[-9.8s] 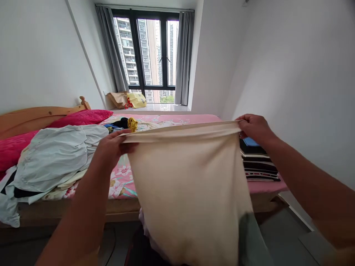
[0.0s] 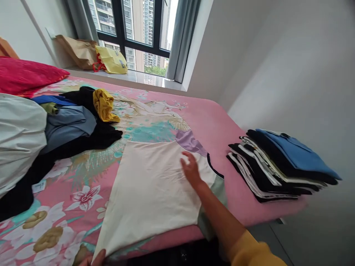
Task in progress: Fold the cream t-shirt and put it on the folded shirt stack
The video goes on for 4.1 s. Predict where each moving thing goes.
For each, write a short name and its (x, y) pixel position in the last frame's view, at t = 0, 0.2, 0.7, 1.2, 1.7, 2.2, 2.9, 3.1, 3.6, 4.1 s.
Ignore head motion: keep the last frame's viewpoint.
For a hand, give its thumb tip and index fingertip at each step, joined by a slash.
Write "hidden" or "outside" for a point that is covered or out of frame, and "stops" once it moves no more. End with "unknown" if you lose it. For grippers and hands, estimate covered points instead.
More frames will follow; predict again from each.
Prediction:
cream t-shirt with lilac and green sleeves: (175, 179) (174, 181) (169, 185) (177, 187) (177, 189) (178, 196) (176, 199) (179, 199) (179, 199) (175, 196)
right hand: (183, 159)/(184, 154) (234, 178)/(232, 177) (222, 176)/(222, 179) (222, 180)/(224, 181) (232, 187)/(233, 192) (242, 254)/(229, 248) outside outside outside outside

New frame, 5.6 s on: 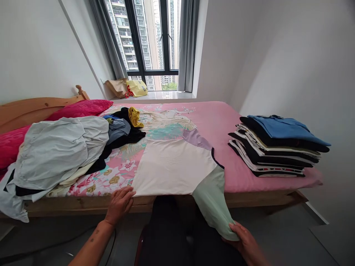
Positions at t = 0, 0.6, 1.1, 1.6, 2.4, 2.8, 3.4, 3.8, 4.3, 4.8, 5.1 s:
cream t-shirt with lilac and green sleeves: (176, 166) (174, 164) (176, 157) (174, 158) (176, 162) (177, 165) (179, 164) (178, 164) stops
left hand: (131, 197)/(136, 193) (132, 185)/(133, 184) (143, 164)/(141, 166) unknown
right hand: (230, 223)/(225, 223) (229, 193)/(225, 200) (222, 159)/(222, 161) (223, 171)/(222, 173) (222, 175)/(223, 180) (226, 180)/(227, 183) (231, 181)/(231, 180) (210, 176)/(204, 175) (194, 170)/(190, 162) (219, 164)/(217, 161) (220, 169)/(221, 169)

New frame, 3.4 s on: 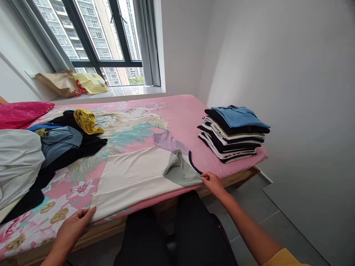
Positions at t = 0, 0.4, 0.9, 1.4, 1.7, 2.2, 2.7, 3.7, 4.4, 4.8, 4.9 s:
left hand: (95, 206)/(92, 214) (127, 202)/(132, 196) (145, 198)/(148, 193) (162, 179)/(169, 175) (165, 159)/(162, 153) (161, 159)/(161, 158) (160, 160)/(159, 160) (170, 167)/(170, 160) (179, 162)/(178, 155) (156, 178)/(155, 173) (149, 185)/(150, 179)
right hand: (202, 178)/(202, 177) (182, 180)/(176, 180) (164, 177)/(160, 169) (189, 163)/(187, 161) (192, 168)/(192, 168) (192, 168)/(194, 170) (189, 160)/(188, 161) (184, 177)/(180, 172) (186, 175)/(183, 168) (197, 171)/(195, 172) (200, 175)/(199, 178)

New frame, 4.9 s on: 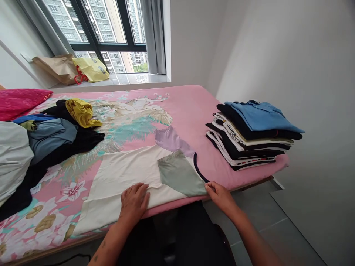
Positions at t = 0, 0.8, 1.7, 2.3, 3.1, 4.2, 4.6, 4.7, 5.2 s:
cream t-shirt with lilac and green sleeves: (144, 176) (145, 176) (143, 186) (143, 187) (144, 186) (144, 184) (143, 184) stops
left hand: (146, 193)/(148, 186) (164, 185)/(161, 189) (78, 221)/(82, 218) (83, 221)/(78, 229) (80, 223)/(77, 221) (141, 209)/(145, 195) (142, 207)/(144, 192) (145, 203)/(149, 188) (165, 180)/(166, 169)
right hand: (207, 186)/(206, 188) (203, 191)/(207, 195) (204, 200)/(209, 202) (202, 198)/(208, 202) (202, 195)/(208, 202) (167, 180)/(163, 174) (164, 178)/(161, 170) (166, 176)/(163, 169) (173, 171)/(174, 160)

